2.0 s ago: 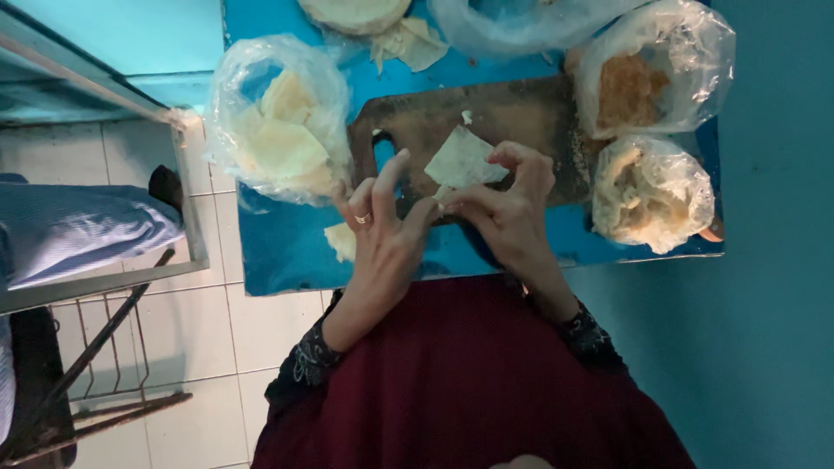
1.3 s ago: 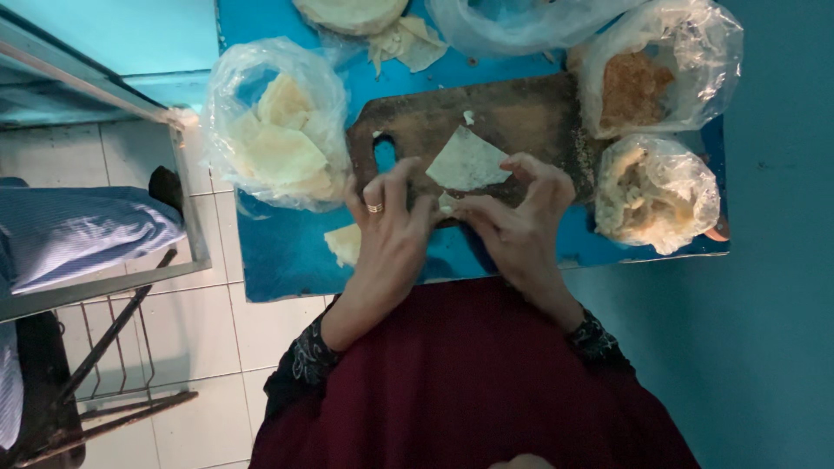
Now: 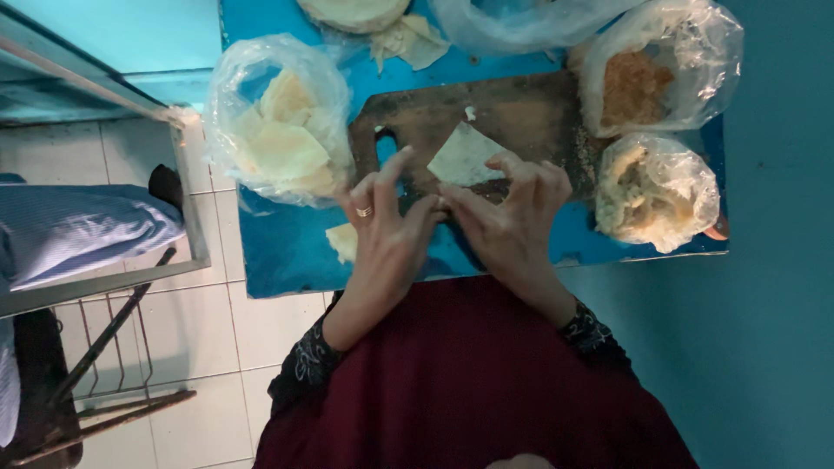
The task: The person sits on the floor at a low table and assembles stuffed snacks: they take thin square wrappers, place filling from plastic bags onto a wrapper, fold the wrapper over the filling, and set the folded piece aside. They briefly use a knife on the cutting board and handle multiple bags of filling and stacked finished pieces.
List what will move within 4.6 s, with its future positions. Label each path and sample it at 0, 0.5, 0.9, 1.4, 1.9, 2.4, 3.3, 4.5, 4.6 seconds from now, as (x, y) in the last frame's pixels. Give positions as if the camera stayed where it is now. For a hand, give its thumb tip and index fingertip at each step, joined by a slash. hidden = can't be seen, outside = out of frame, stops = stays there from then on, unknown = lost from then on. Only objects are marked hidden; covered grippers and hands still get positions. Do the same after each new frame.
small rolled wrapper snack: (440, 203) (454, 199) (485, 218) (494, 257) hidden hidden hidden hidden hidden
left hand: (440, 215)/(432, 198) (438, 210)/(433, 199) (463, 233)/(459, 222) (485, 277)/(480, 254) (431, 272)/(416, 222) (335, 233)/(311, 220) (436, 189)/(423, 174) (454, 172)/(463, 136) (455, 175)/(464, 138)
right hand: (450, 204)/(449, 187) (473, 206)/(475, 179) (514, 234)/(535, 191) (501, 252)/(510, 196) (601, 65)/(643, 17) (559, 179)/(565, 144) (603, 133)/(619, 108) (499, 186)/(505, 153) (500, 185)/(505, 151)

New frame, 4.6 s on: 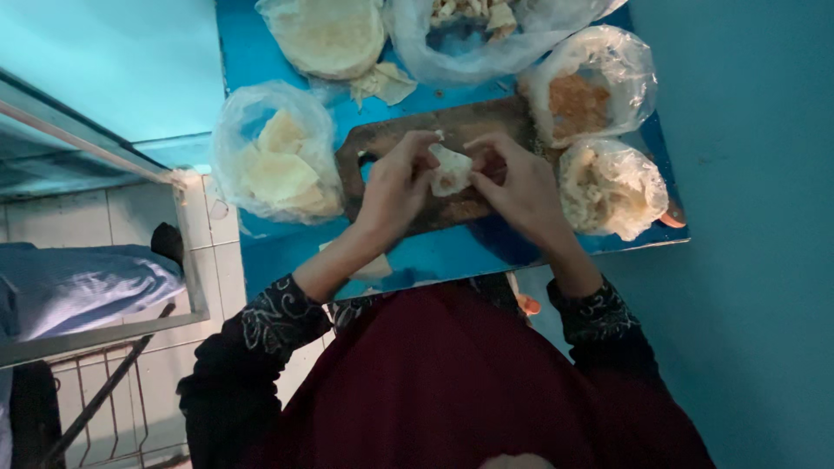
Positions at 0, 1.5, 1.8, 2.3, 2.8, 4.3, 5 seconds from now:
thin wrapper for a rolled snack: (450, 171) (438, 158) (439, 158) (439, 165) (441, 164) (427, 185) (416, 176)
left hand: (432, 172)/(435, 136) (434, 179)/(430, 173) (434, 179)/(429, 174) (433, 181)/(427, 168) (434, 184)/(431, 177) (417, 193)/(416, 172) (387, 194)/(389, 159)
right hand: (472, 177)/(473, 147) (452, 186)/(449, 169) (452, 177)/(447, 170) (445, 185)/(452, 174) (455, 189)/(454, 177) (439, 196)/(441, 182) (429, 167)/(437, 161)

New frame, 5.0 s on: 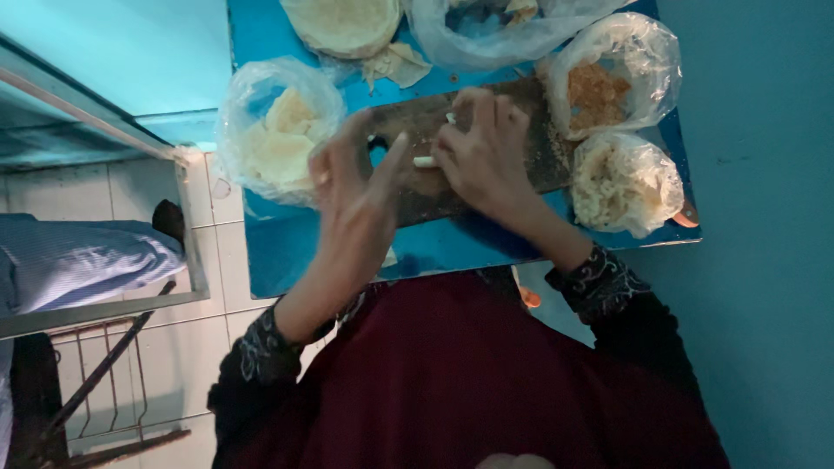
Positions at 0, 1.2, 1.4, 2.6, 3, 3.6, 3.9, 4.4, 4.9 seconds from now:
white checked cloth: hidden outside outside outside outside (475, 98) (453, 112) (542, 83) (421, 131)
left hand: (396, 178)/(400, 141) (323, 232)/(307, 220) (328, 233)/(308, 223) (382, 209)/(368, 173) outside (457, 52)/(456, 31) (406, 39)/(477, 39) (502, 131)/(518, 71) (440, 148)/(443, 88)
right hand: (439, 152)/(448, 146) (643, 119)/(686, 45) (741, 129)/(752, 104) outside outside (459, 190)/(454, 168) (549, 125)/(570, 64) (537, 75)/(522, 54) (450, 170)/(434, 121)

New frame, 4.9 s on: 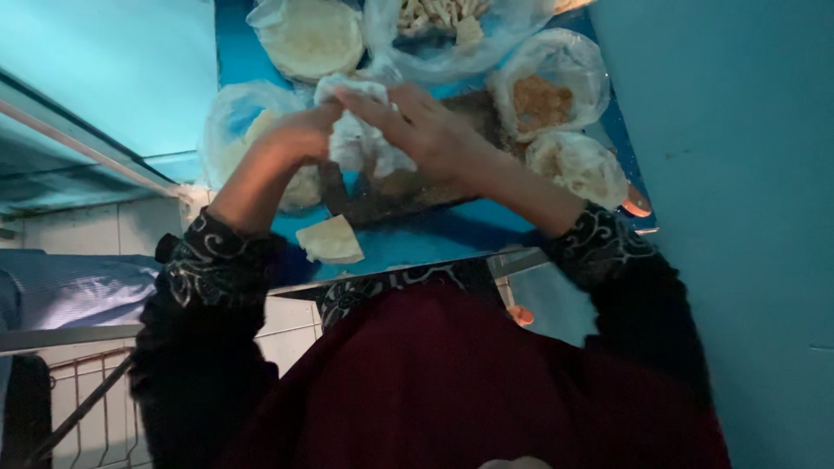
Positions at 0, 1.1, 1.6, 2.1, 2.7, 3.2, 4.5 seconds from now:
white checked cloth: (362, 126) (384, 73) (420, 83) (501, 47) (581, 11) stops
stack of thin pale wrappers: (253, 160) (253, 160) (253, 160) (253, 160) (253, 160) (248, 151) (351, 224)
left hand: (382, 141)/(383, 90) (358, 4)/(396, 18) (361, 9)/(421, 29) (329, 143)/(328, 114) (233, 164)/(201, 152) (239, 190)/(185, 152) (338, 211)/(326, 171)
right hand: (379, 150)/(350, 100) (437, 96)/(413, 76) (426, 105)/(410, 45) unknown

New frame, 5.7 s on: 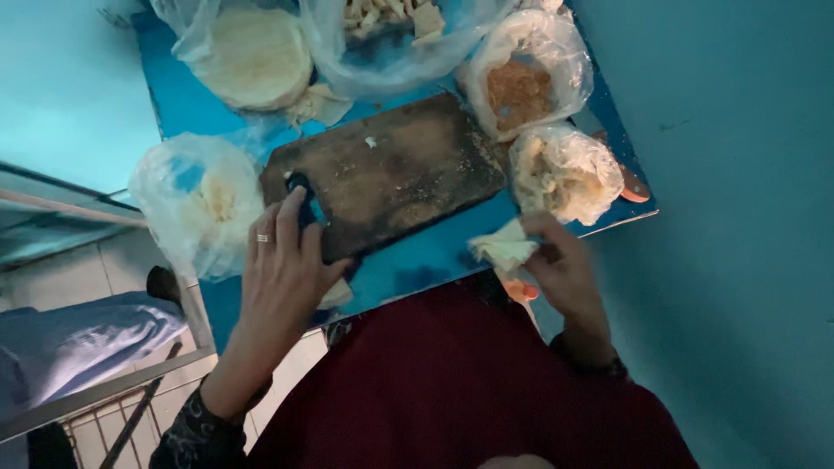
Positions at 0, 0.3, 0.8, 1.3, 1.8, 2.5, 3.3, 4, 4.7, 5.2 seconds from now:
dark wooden cutting board: (384, 176) (404, 183) (400, 198) (393, 213) (452, 127) (413, 204) (390, 162) (393, 172) (394, 162) (390, 172)
stack of thin pale wrappers: (504, 246) (454, 256) (410, 266) (541, 315) (505, 108) (551, 131) (481, 177) (500, 168) (414, 216) (365, 188)
wedge-shaped pile of wrappers: (335, 294) (335, 294) (335, 294) (335, 294) (335, 294) (335, 294) (335, 294) (335, 294) (335, 269) (253, 293)
left hand: (346, 263)/(315, 227) (383, 277)/(352, 242) (343, 271)/(314, 227) (325, 302)/(277, 221) (425, 184)/(405, 106) (334, 269)/(329, 219) (338, 216)/(336, 190) (332, 237)/(311, 201) (337, 295)/(326, 262) (335, 284)/(316, 242)
right hand: (511, 256)/(509, 235) (460, 272)/(443, 237) (426, 266)/(416, 250) (565, 306)/(539, 290) (521, 106)/(528, 89) (562, 131)/(567, 109) (497, 175)/(496, 145) (507, 164)/(511, 152) (435, 217)/(437, 199) (372, 187)/(373, 170)

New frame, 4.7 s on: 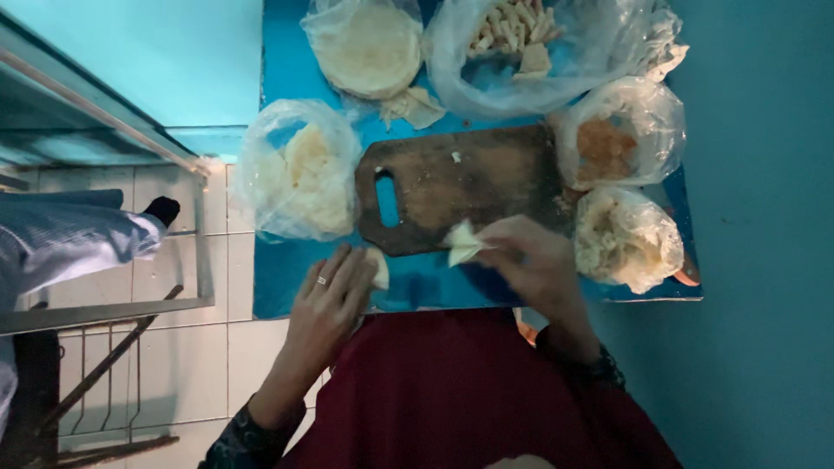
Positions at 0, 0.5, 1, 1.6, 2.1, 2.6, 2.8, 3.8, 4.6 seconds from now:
dark wooden cutting board: (463, 188) (456, 195) (446, 196) (452, 207) stops
stack of thin pale wrappers: (465, 242) (428, 203) (530, 205) (425, 245) (428, 254) (428, 250) (417, 250) (411, 262) (424, 258)
wedge-shaped pile of wrappers: (373, 268) (304, 272) (315, 274) stops
single thin pale wrapper: hidden hidden hidden hidden hidden hidden (455, 226) (433, 219) (433, 219)
left hand: (368, 293)/(368, 260) (373, 284)/(369, 240) (368, 260)/(382, 225) (393, 237)/(418, 218) (394, 253)/(409, 220) (419, 262)/(419, 220) (411, 257)/(402, 215) (392, 269)/(383, 214) (417, 262)/(400, 211)
right hand: (486, 249)/(492, 233) (435, 204)/(442, 189) (532, 212)/(545, 200) (437, 280)/(438, 257) (442, 258)/(440, 243) (448, 255)/(447, 247) (473, 230)/(467, 226) (435, 266)/(437, 250) (451, 261)/(448, 252)

